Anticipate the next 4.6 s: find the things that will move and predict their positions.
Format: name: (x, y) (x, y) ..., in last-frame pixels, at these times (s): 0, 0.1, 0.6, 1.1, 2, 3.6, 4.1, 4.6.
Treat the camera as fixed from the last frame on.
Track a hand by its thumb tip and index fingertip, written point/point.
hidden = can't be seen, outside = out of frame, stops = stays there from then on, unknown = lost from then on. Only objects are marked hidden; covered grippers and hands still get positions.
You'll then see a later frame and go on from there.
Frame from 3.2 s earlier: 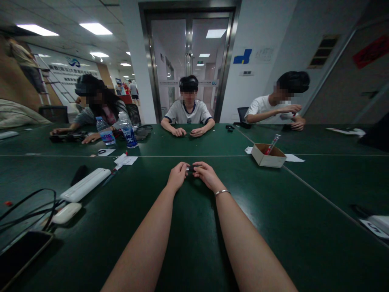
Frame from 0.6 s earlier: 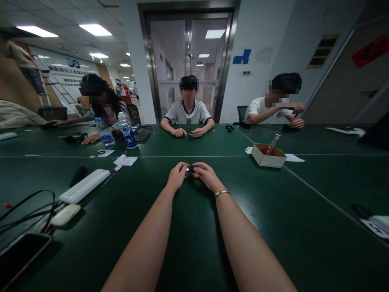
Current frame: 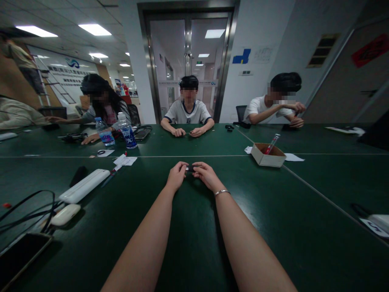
small black gadget with a silver-white tip: (190, 168) (190, 168) (190, 169) (191, 168) (191, 168) hidden (223, 183) (194, 170)

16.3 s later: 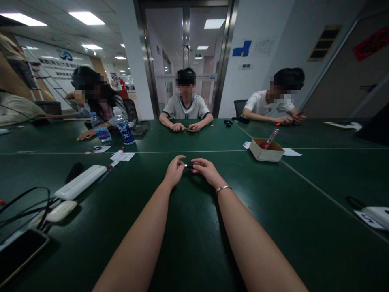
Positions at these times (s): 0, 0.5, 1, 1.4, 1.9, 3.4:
left hand: (183, 164)/(185, 157) (184, 164)/(186, 159) (184, 162)/(187, 161) (183, 164)/(187, 160) (183, 164)/(187, 161) (189, 163)/(186, 167)
right hand: (192, 167)/(191, 161) (192, 167)/(192, 161) (192, 167)/(192, 162) (192, 167)/(192, 162) (192, 167)/(192, 161) (186, 175)/(188, 169)

